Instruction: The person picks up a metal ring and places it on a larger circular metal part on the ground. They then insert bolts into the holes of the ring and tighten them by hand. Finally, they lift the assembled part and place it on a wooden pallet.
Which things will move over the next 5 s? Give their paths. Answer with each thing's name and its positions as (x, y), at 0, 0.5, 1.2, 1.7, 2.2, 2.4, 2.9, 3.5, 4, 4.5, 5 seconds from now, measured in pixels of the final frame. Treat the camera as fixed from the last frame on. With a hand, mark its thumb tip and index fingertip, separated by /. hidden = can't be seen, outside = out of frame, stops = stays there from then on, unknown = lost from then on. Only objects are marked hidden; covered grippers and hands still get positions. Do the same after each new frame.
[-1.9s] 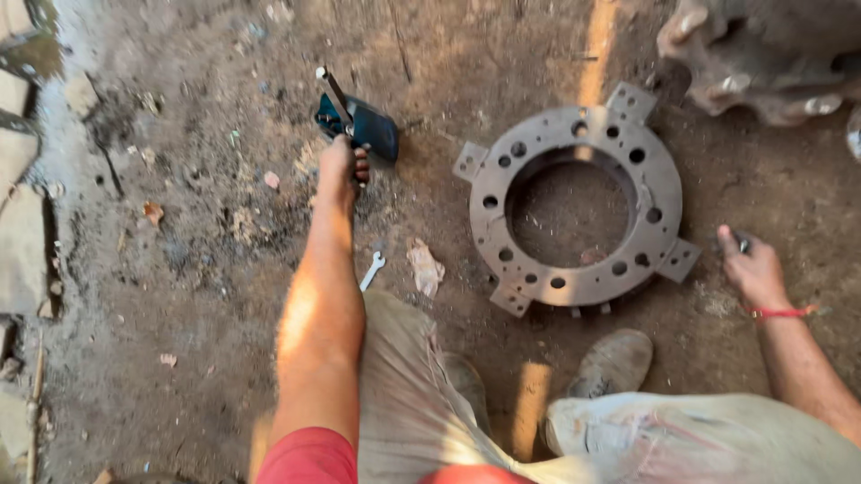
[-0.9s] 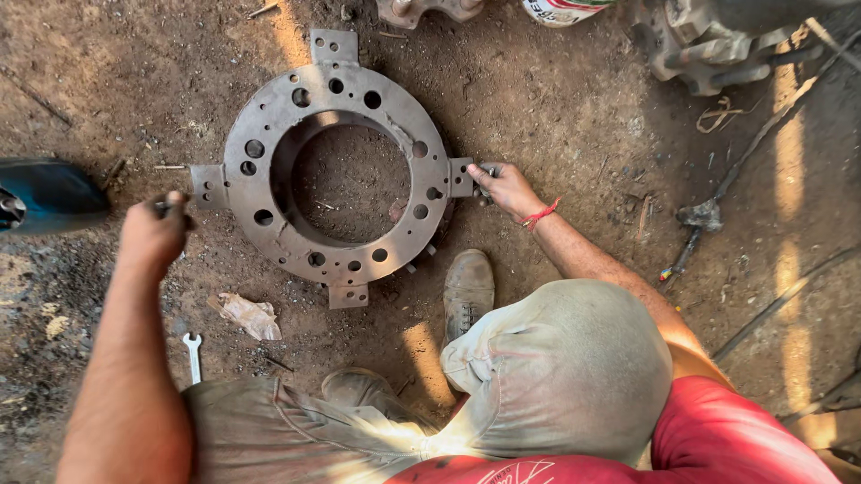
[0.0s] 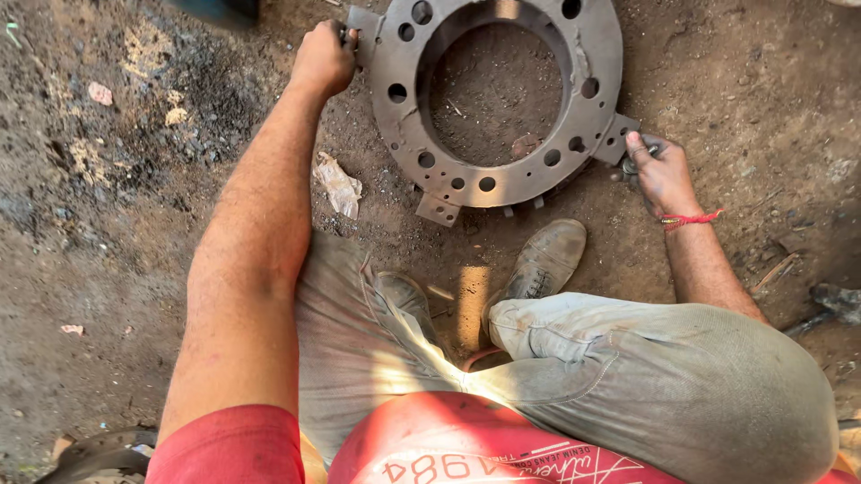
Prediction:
metal ring with holes and four tabs: (495, 81) (496, 82) (494, 67) (486, 71) (483, 63) (484, 65) (491, 70) (495, 71) (487, 68) stops
long dark steel bolt: (342, 36) (345, 43) (344, 20) (342, 40) (331, 73) (336, 68) (337, 58) (345, 47) (337, 45) (338, 54) (343, 51)
handful of steel bolts: (648, 151) (660, 137) (651, 136) (658, 129) (636, 131) (636, 133) (644, 127) (644, 117) (636, 117) (636, 117) (647, 128)
left hand: (354, 33)/(342, 36) (355, 38)/(337, 40) (349, 15)/(343, 16) (344, 52)/(338, 47) (340, 60)/(336, 55) (344, 57)/(338, 62) (348, 55)/(328, 65) (353, 52)/(335, 43) (348, 50)/(328, 45) (346, 46)/(326, 43) (354, 41)/(328, 37)
right hand: (633, 136)/(619, 143) (643, 115)/(636, 134) (634, 117)/(624, 130) (637, 114)/(634, 123) (629, 114)/(610, 118) (625, 114)/(605, 121) (629, 107)/(611, 132) (629, 102)/(619, 109) (624, 102)/(612, 112) (624, 101)/(615, 106) (634, 111)/(619, 124)

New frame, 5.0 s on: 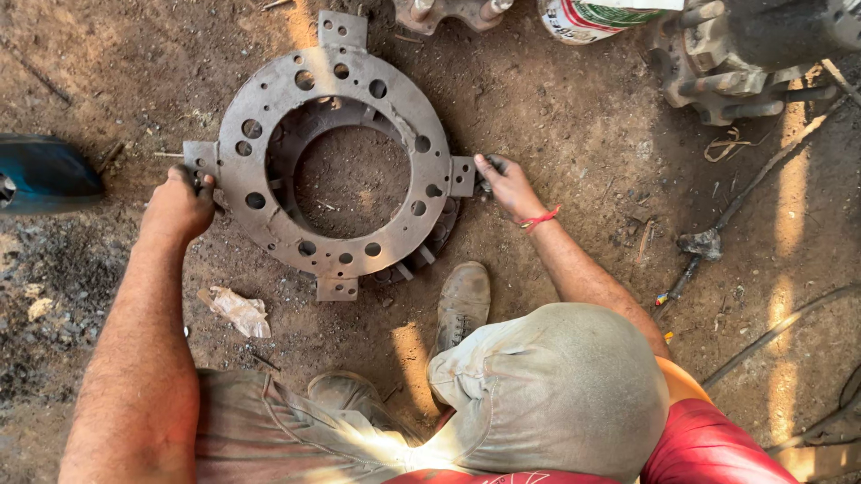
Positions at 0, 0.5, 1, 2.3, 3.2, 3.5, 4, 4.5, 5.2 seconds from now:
metal ring with holes and four tabs: (334, 161) (340, 158) (348, 158) (374, 165) (370, 170) (367, 167) (368, 165) (367, 164) (372, 170)
long dark steel bolt: (203, 190) (199, 179) (196, 180) hidden (239, 208) (233, 199) (228, 197) (231, 218) (230, 200)
handful of steel bolts: (494, 167) (498, 163) (500, 155) (516, 138) stops
left hand: (210, 179)/(185, 181) (214, 177)/(185, 177) (209, 178)/(193, 177) (252, 213)/(251, 223) (240, 211)/(232, 215) (235, 206)/(227, 209) (228, 202)/(225, 204) (224, 238)/(223, 231) (233, 198)/(228, 210)
right hand: (476, 158)/(473, 169) (478, 157)/(478, 167) (483, 149)/(482, 157) (497, 130)/(495, 138) (491, 129)/(491, 137) (489, 128)/(491, 137) (494, 131)/(494, 133) stops

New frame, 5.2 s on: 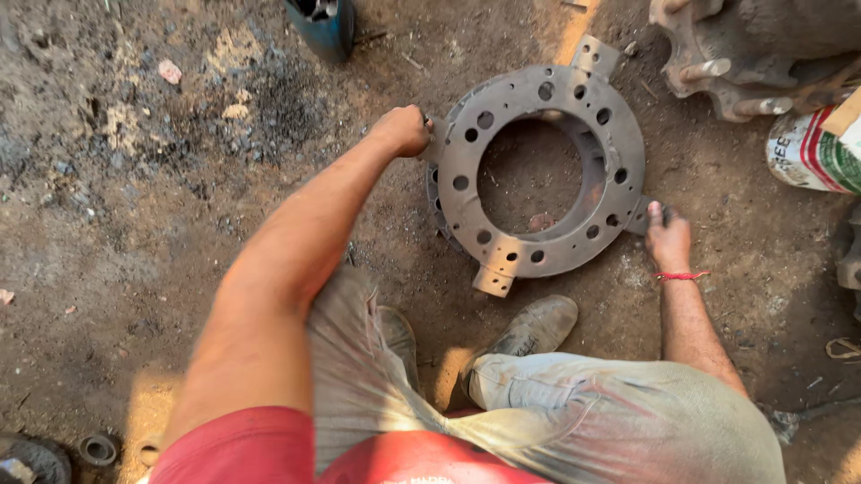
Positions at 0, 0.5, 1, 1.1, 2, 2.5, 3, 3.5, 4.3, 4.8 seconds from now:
metal ring with holes and four tabs: (541, 171) (544, 170) (540, 169) (541, 171) (542, 167) (539, 172) (526, 175) (526, 168) (518, 181) (512, 169)
long dark steel bolt: (426, 122) (422, 120) (417, 118) (418, 120) (418, 135) (416, 133) (404, 137) (395, 134) (400, 142) (391, 133)
handful of steel bolts: (666, 216) (672, 222) (670, 222) (670, 223) (672, 222) (666, 231) (651, 233) (664, 202) (686, 210) (693, 193)
left hand: (433, 122)/(417, 129) (390, 125)/(391, 118) (418, 127)/(411, 124) (419, 127)/(412, 127) (430, 141)/(421, 135) (427, 139)/(420, 137) (423, 141)/(411, 146) (419, 140)/(408, 145) (414, 147)/(398, 150) (410, 143)/(404, 151)
right hand: (651, 200)/(654, 209) (654, 212)/(656, 218) (653, 213)/(649, 221) (653, 213)/(650, 220) (660, 207)/(649, 210) (653, 215)/(643, 222) (645, 217)/(629, 221) (674, 186)/(646, 195) (684, 199)/(681, 193) (696, 182)/(695, 173)

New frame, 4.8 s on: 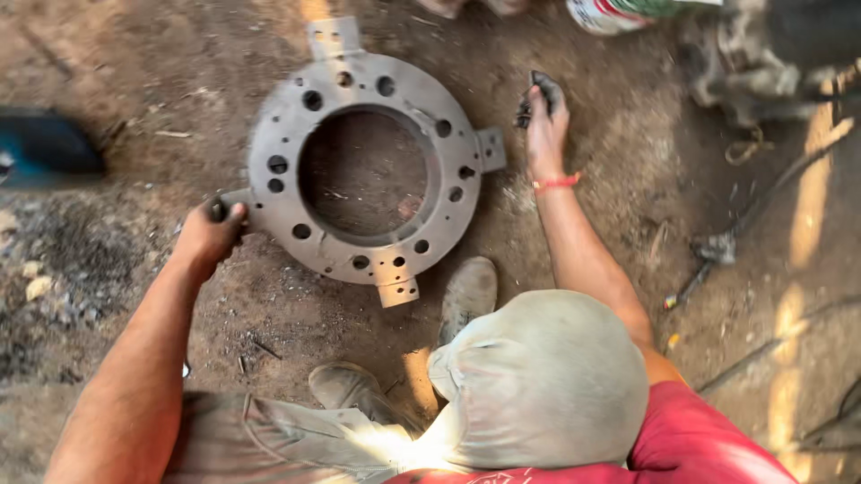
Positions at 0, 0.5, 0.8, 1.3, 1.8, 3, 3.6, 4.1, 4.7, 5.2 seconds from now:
metal ring with holes and four tabs: (365, 168) (387, 178) (391, 186) (383, 154) (385, 165) (388, 152) (387, 155) (386, 150) (370, 163) (369, 165)
long dark steel bolt: (218, 211) (244, 206) (250, 216) (243, 195) (243, 192) (242, 196) (245, 197) (243, 192) (226, 207) (222, 206)
handful of steel bolts: (534, 100) (514, 108) (521, 117) (525, 110) (517, 100) (519, 93) (549, 101) (530, 106) (527, 125) (484, 93)
left hand: (244, 208)/(247, 217) (261, 202)/(254, 204) (260, 203)/(256, 212) (264, 194)/(257, 192) (264, 194)/(258, 196) (259, 194)/(255, 190) (258, 198)/(254, 199) (261, 191)/(260, 188) (249, 200)/(247, 217) (249, 203)/(247, 201)
right hand: (529, 89)/(527, 79) (516, 98)/(511, 91) (510, 96)/(508, 95) (527, 92)/(531, 86) (533, 85)/(521, 90) (503, 89)/(505, 93) (539, 91)/(537, 87) (528, 96)/(523, 97) (529, 111)/(525, 106) (478, 97)/(476, 85)

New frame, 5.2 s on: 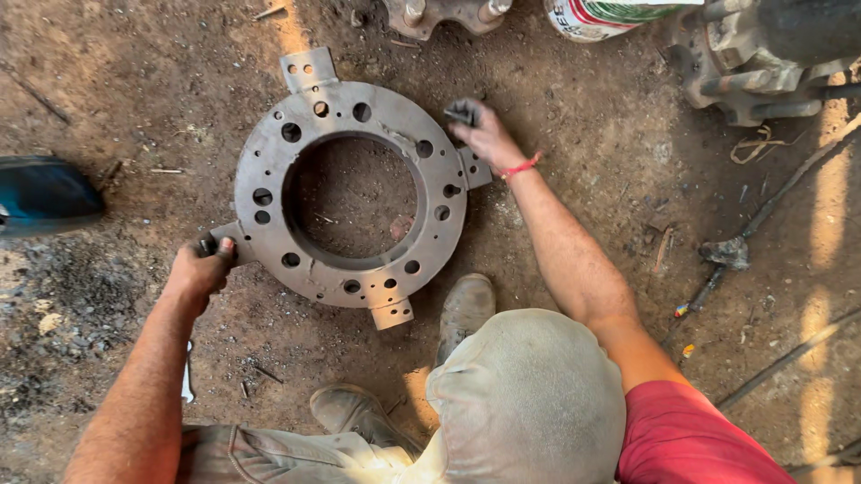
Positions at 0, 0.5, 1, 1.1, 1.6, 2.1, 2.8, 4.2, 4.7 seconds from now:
metal ring with holes and four tabs: (351, 194) (354, 198) (354, 198) (352, 196) (350, 196) (371, 203) (356, 206) (357, 196) (353, 191)
long dark steel bolt: (207, 245) (210, 245) (212, 246) (211, 245) (207, 245) (232, 239) hidden (220, 254) (218, 250)
handful of steel bolts: (459, 117) (454, 104) (503, 119) (518, 118) (503, 134) (508, 120) (524, 165) (518, 162) (530, 142)
left hand: (232, 240)/(233, 237) (232, 240)/(230, 237) (232, 242)/(226, 238) (232, 241)/(229, 237) (233, 241)/(231, 245) (246, 239)/(233, 240) (238, 265)/(235, 264) (238, 245)/(239, 247) (234, 241)/(233, 246)
right hand: (453, 122)/(451, 110) (452, 118)/(444, 95) (495, 106)/(495, 106) (502, 108)/(500, 109) (516, 125)/(505, 131) (511, 122)/(507, 107) (511, 164)/(511, 163) (533, 146)/(525, 157) (529, 120)/(520, 134)

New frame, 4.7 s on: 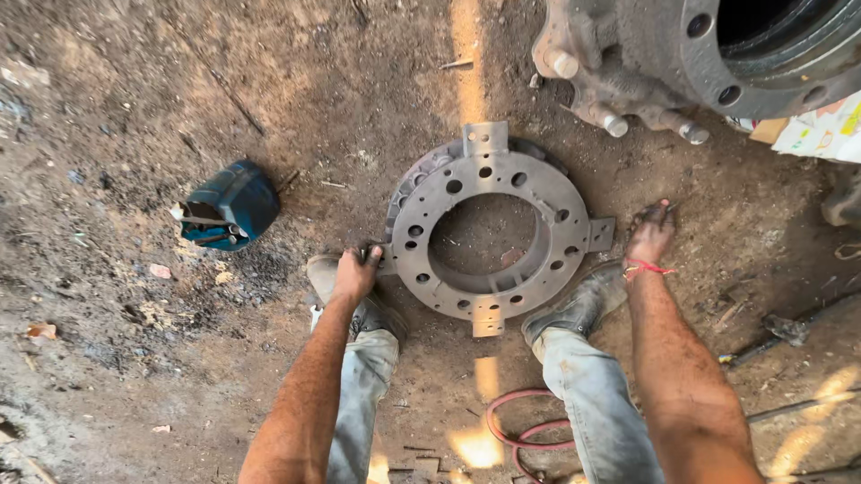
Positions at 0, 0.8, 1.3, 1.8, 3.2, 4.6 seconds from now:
metal ring with holes and four tabs: (488, 235) (492, 236) (484, 243) (484, 243) (472, 254) (471, 244)
long dark steel bolt: (365, 254) (368, 256) (360, 263) hidden (490, 301) (498, 281)
handful of steel bolts: (651, 215) (632, 219) (650, 272) (531, 372) (576, 269) (575, 266)
left hand: (379, 252)/(374, 250) (382, 251)/(376, 250) (361, 262)/(355, 261) (447, 390)/(439, 390) (515, 300)/(523, 309) (518, 277)/(523, 289)
right hand: (658, 196)/(643, 203) (639, 213)/(637, 212) (639, 258)/(632, 261) (533, 386)/(536, 348) (576, 277)/(571, 264) (575, 274)/(578, 261)

